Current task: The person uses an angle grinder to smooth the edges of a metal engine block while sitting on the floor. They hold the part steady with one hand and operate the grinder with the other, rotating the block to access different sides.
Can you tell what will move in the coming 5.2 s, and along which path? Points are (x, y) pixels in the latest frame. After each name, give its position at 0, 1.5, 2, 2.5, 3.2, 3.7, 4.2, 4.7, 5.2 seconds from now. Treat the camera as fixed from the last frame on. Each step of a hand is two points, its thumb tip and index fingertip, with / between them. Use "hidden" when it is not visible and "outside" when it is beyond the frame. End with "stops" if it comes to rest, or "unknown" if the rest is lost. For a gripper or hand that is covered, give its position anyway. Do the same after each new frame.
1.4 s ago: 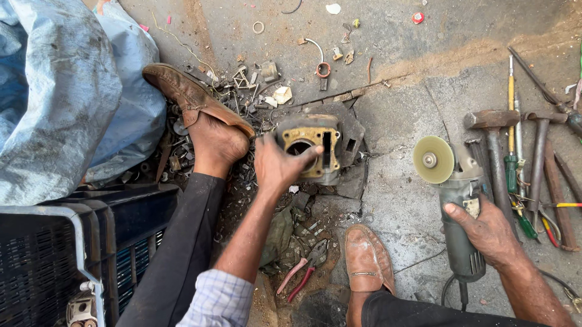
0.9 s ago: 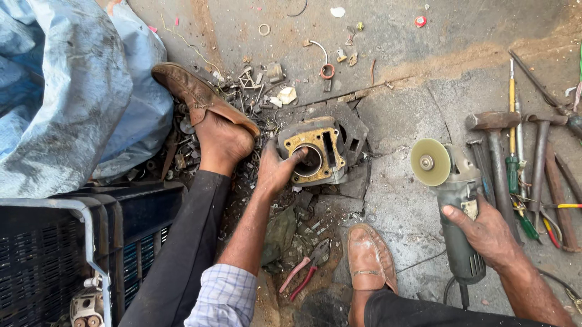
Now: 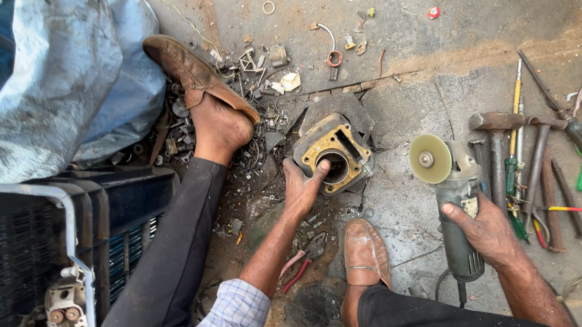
metal engine cylinder block: (333, 156) (352, 161) (355, 158) (355, 158) (357, 157) (359, 155) stops
grey-green corded angle grinder: (457, 205) (437, 178) (437, 170) (439, 169) (442, 167) (440, 169) (443, 165) stops
left hand: (328, 164)/(300, 164) (329, 157)/(322, 156) (334, 154)/(322, 156) (335, 154)/(323, 155) (338, 153)/(326, 154) (340, 152)/(327, 154) stops
right hand: (448, 207)/(460, 202) (420, 186)/(453, 161) (415, 178)/(466, 146) (416, 176)/(468, 146) (417, 176)/(471, 144) (413, 178)/(456, 154) (415, 174)/(474, 142) (419, 173)/(478, 138) (414, 172)/(468, 136)

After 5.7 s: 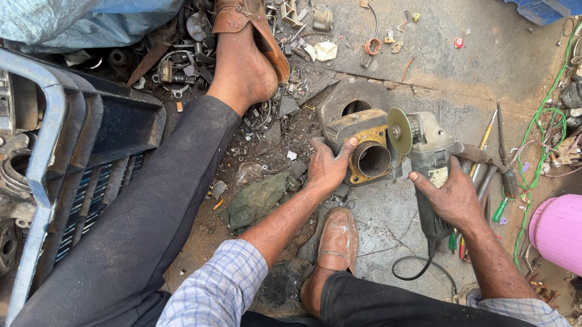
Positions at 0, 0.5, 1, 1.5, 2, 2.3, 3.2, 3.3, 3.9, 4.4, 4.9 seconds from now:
grey-green corded angle grinder: (431, 174) (432, 173) (434, 172) (435, 171) (434, 170) (436, 169) (438, 168) stops
left hand: (354, 141)/(324, 143) (356, 142)/(324, 143) (357, 141)/(326, 143) (359, 140)/(326, 141) (358, 139)/(326, 141) (359, 139)/(326, 139) (361, 137)/(328, 139) stops
right hand: (412, 177)/(439, 162) (414, 177)/(439, 160) (414, 176)/(442, 162) (416, 174)/(442, 159) (414, 173)/(449, 158) (415, 173)/(444, 159) (418, 172)/(445, 161) (417, 172)/(447, 160) (420, 174)/(446, 163) (419, 172)/(452, 158) (421, 170)/(454, 156)

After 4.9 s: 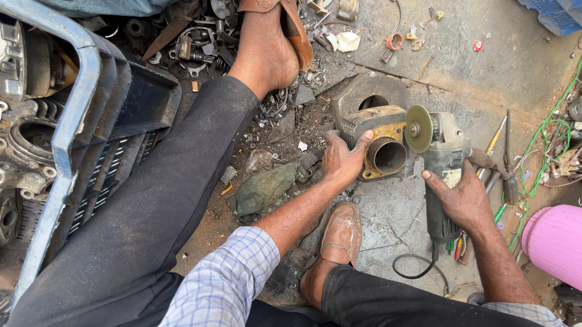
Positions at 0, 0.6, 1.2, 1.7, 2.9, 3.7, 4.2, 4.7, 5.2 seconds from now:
grey-green corded angle grinder: (444, 174) (445, 170) (445, 168) (446, 165) (451, 164) (451, 168) (453, 165) (462, 162) (456, 181)
left hand: (372, 135)/(336, 135) (373, 135)/(336, 135) (372, 135)/(335, 134) (373, 134)/(336, 134) (376, 132)/(338, 132) (376, 131)/(336, 133) (377, 131)/(339, 132) (376, 132)/(340, 131) (377, 155)/(331, 132)
right hand: (424, 174)/(455, 163) (427, 172)/(458, 160) (429, 170)/(459, 160) (428, 167)/(452, 157) (433, 167)/(460, 160) (433, 171)/(459, 159) (435, 169)/(462, 161) (452, 164)/(463, 157) (450, 179)/(457, 169)

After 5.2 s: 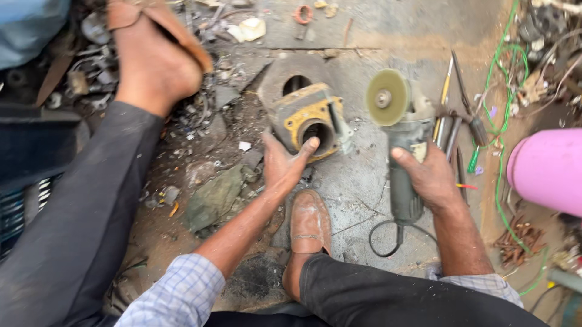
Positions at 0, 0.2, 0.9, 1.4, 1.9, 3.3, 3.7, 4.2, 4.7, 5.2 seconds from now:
metal engine cylinder block: (310, 125) (307, 124) (305, 121) (311, 122) (317, 129) (315, 122) (315, 124) (313, 120) (317, 120) (320, 118)
grey-green corded angle grinder: (406, 150) (405, 154) (401, 155) (397, 155) (394, 156) (387, 144) (390, 145) (390, 141) (390, 138) (392, 136)
left hand: (317, 143)/(273, 128) (307, 130)/(267, 126) (295, 122)/(274, 129) (315, 138)/(279, 132) (320, 142)/(285, 137) (315, 129)/(288, 130) (316, 131)/(288, 129) (314, 126)/(290, 126) (318, 124)/(292, 126) (322, 120)/(298, 122)
right hand: (396, 152)/(407, 136) (393, 156)/(403, 143) (393, 158)/(399, 146) (388, 161)/(404, 145) (381, 158)/(398, 139) (369, 146)/(397, 128) (370, 143)/(403, 123) (369, 142)/(401, 124) (369, 142)/(402, 121) (370, 137)/(398, 120)

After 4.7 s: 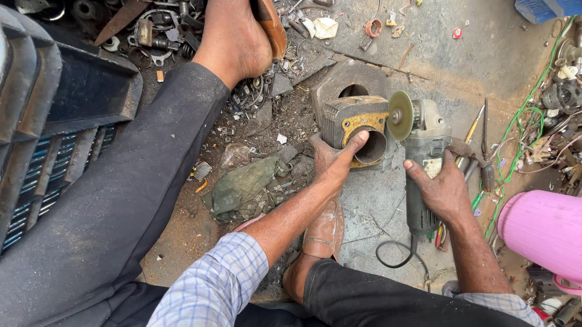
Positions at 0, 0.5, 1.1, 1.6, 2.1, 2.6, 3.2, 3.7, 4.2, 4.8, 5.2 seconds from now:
metal engine cylinder block: (358, 133) (363, 131) (363, 132) (365, 130) (357, 137) (336, 127) (339, 101) (347, 101) (353, 99) (330, 100) (350, 99)
grey-green corded angle grinder: (424, 165) (428, 164) (427, 164) (428, 162) (433, 164) (455, 174) (429, 181) (422, 194) (414, 197) (404, 196) (406, 195)
left hand: (365, 137)/(327, 133) (370, 135)/(335, 131) (371, 133)/(342, 128) (373, 132)/(355, 127) (362, 141)/(324, 140) (344, 120)/(295, 113) (349, 93)/(314, 65) (361, 89)/(319, 57) (356, 87)/(326, 55) (287, 103)/(320, 103) (323, 108)/(343, 93)
right hand: (407, 165)/(435, 152) (410, 161)/(434, 151) (408, 161)/(431, 150) (411, 161)/(430, 151) (420, 155)/(436, 150) (454, 175)/(447, 161) (430, 179)/(420, 173) (419, 192)/(421, 187) (407, 192)/(411, 193) (400, 195)/(403, 195) (403, 190)/(407, 189)

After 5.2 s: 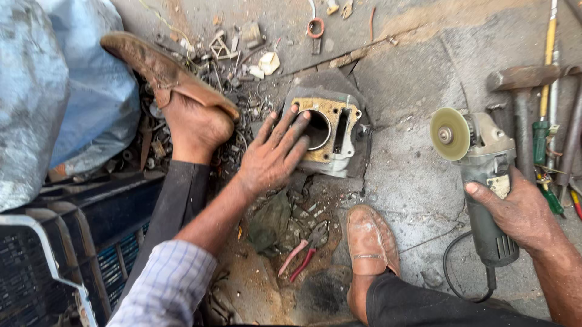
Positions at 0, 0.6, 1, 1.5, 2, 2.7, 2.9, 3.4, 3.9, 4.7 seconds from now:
metal engine cylinder block: (323, 132) (310, 139) (320, 131) (325, 121) (333, 117) (331, 116) (331, 114) stops
grey-green corded angle grinder: (486, 186) (487, 181) (482, 184) (472, 182) (456, 182) (425, 168) stops
left hand: (299, 153)/(304, 137) (304, 157)/(280, 115) (299, 115)/(283, 101) (284, 118)/(272, 120) (311, 85)/(280, 95) (326, 90)/(301, 84) stops
right hand: (469, 185)/(498, 171) (470, 181)/(501, 174) (468, 183)/(497, 173) (458, 183)/(488, 169) (442, 186)/(460, 164) (410, 171)/(425, 152) (410, 170)/(426, 151) (410, 168)/(426, 149) (410, 168)/(425, 152) (410, 171)/(427, 154)

